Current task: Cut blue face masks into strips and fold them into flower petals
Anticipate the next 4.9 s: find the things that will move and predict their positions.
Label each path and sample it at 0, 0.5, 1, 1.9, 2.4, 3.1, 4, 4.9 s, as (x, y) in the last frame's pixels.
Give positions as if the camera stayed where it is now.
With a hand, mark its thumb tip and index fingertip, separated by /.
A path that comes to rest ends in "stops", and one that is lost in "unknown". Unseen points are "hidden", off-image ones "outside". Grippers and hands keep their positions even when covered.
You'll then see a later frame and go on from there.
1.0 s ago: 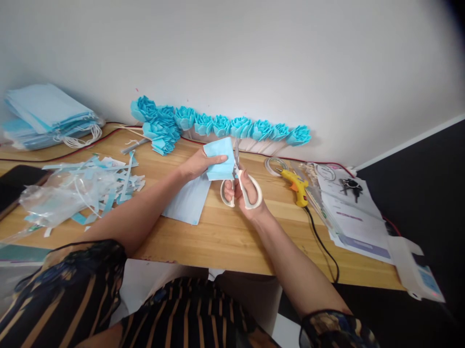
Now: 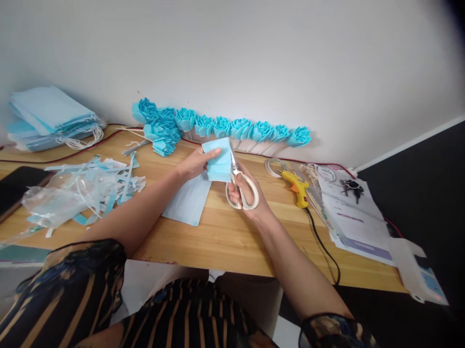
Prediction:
white-handled scissors: (237, 177) (235, 174) (244, 168) (247, 160) (253, 154) (263, 153) (282, 207) (300, 211)
left hand: (224, 152)/(223, 152) (226, 154)/(223, 155) (229, 160)/(227, 161) (230, 161)/(227, 163) (229, 162)/(224, 167) (228, 153)/(221, 157) (224, 149)/(217, 153) (232, 158)/(222, 164)
right hand: (236, 172)/(228, 160) (239, 172)/(225, 174) (244, 169)/(229, 172) (242, 171)/(230, 160) (247, 171)/(227, 166) (256, 163)/(249, 155) (283, 215)/(282, 202) (227, 157)/(225, 146)

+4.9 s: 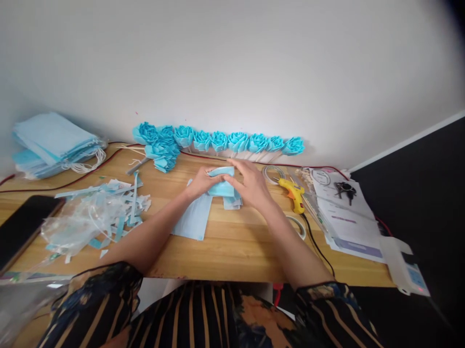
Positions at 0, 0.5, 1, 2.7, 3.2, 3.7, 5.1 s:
folded blue mask piece: (222, 183) (232, 176) (239, 178) (254, 170) (231, 181) (224, 178) (229, 188)
blue mask piece: hidden hidden hidden (209, 154) (212, 205) stops
left hand: (231, 176)/(222, 180) (230, 174)/(225, 178) (231, 176)/(222, 180) (208, 142)/(201, 155) (227, 175)/(233, 182) (220, 169)/(217, 167) (225, 182)/(225, 169)
right hand: (226, 175)/(224, 163) (243, 169)/(242, 170) (257, 170)/(255, 179) (271, 167)/(266, 178) (239, 183)/(233, 180) (219, 195)/(212, 195) (233, 182)/(231, 173)

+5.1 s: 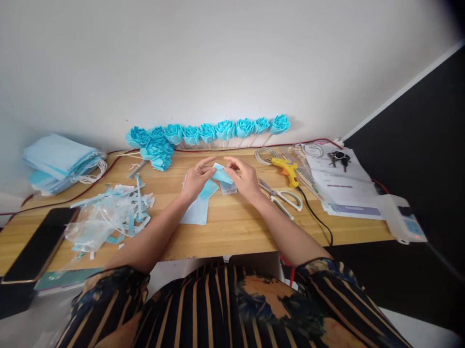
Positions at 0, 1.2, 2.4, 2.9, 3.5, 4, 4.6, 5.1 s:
left hand: (217, 169)/(216, 158) (219, 170)/(218, 170) (219, 170)/(219, 171) (218, 169)/(217, 171) (218, 169)/(216, 169) (219, 168)/(217, 171) (221, 174)/(219, 177) (222, 174)/(220, 176)
right hand: (225, 168)/(222, 160) (227, 167)/(226, 169) (226, 166)/(226, 170) (222, 172)/(221, 158) (225, 171)/(222, 158) (225, 169)/(223, 157) (229, 164)/(228, 168) (222, 171)/(221, 173)

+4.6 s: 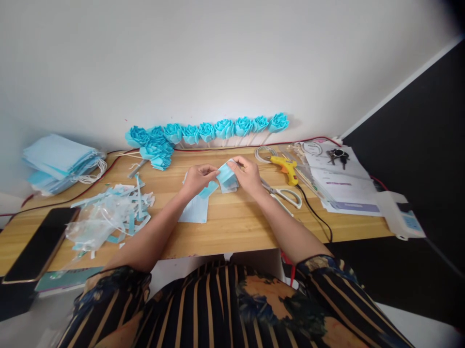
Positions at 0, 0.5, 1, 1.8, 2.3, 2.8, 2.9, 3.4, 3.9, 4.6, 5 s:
white-handled scissors: (278, 194) (278, 194) (274, 195) (239, 190) (222, 182) (220, 186) (220, 186) (223, 181) (223, 181) (221, 186) (220, 185)
folded blue mask piece: (226, 174) (222, 174) (201, 155) (197, 153) (197, 155) (198, 155) (199, 155) (211, 162) (209, 160) (204, 163) (208, 165)
left hand: (220, 172)/(219, 176) (221, 173)/(220, 175) (202, 155)/(197, 161) (199, 154)/(196, 154) (197, 156)/(198, 155) (198, 154)/(198, 156) (200, 155)/(200, 157) (211, 160)/(210, 163) (210, 161)/(207, 164) (212, 164)/(208, 161) (215, 167)/(213, 162)
right hand: (228, 163)/(228, 167) (221, 170)/(221, 172) (274, 193)/(270, 187) (252, 186)/(238, 184) (239, 171)/(220, 182) (229, 179)/(218, 190) (229, 179)/(217, 190) (233, 173)/(219, 182) (233, 174)/(222, 182) (230, 177)/(219, 186) (230, 178)/(218, 186)

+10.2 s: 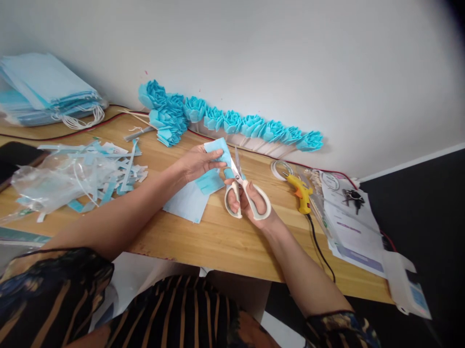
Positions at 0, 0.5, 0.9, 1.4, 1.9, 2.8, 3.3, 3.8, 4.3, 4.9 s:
folded blue mask piece: (219, 154) (223, 160) (223, 159) (223, 159) (222, 158) (219, 158) (221, 159) (225, 164) stops
left hand: (226, 151)/(223, 151) (231, 161)/(231, 160) (231, 160)/(229, 160) (229, 160)/(228, 161) (229, 159)/(228, 159) (227, 147)/(223, 153) (228, 151)/(228, 158) (235, 162)/(234, 170) stops
right hand: (248, 181)/(226, 184) (247, 182)/(225, 184) (250, 180)/(229, 183) (250, 180)/(228, 182) (250, 180)/(227, 183) (251, 179)/(226, 185) (250, 180)/(225, 185) (250, 181)/(228, 185) (250, 181)/(232, 171) (252, 180)/(231, 174)

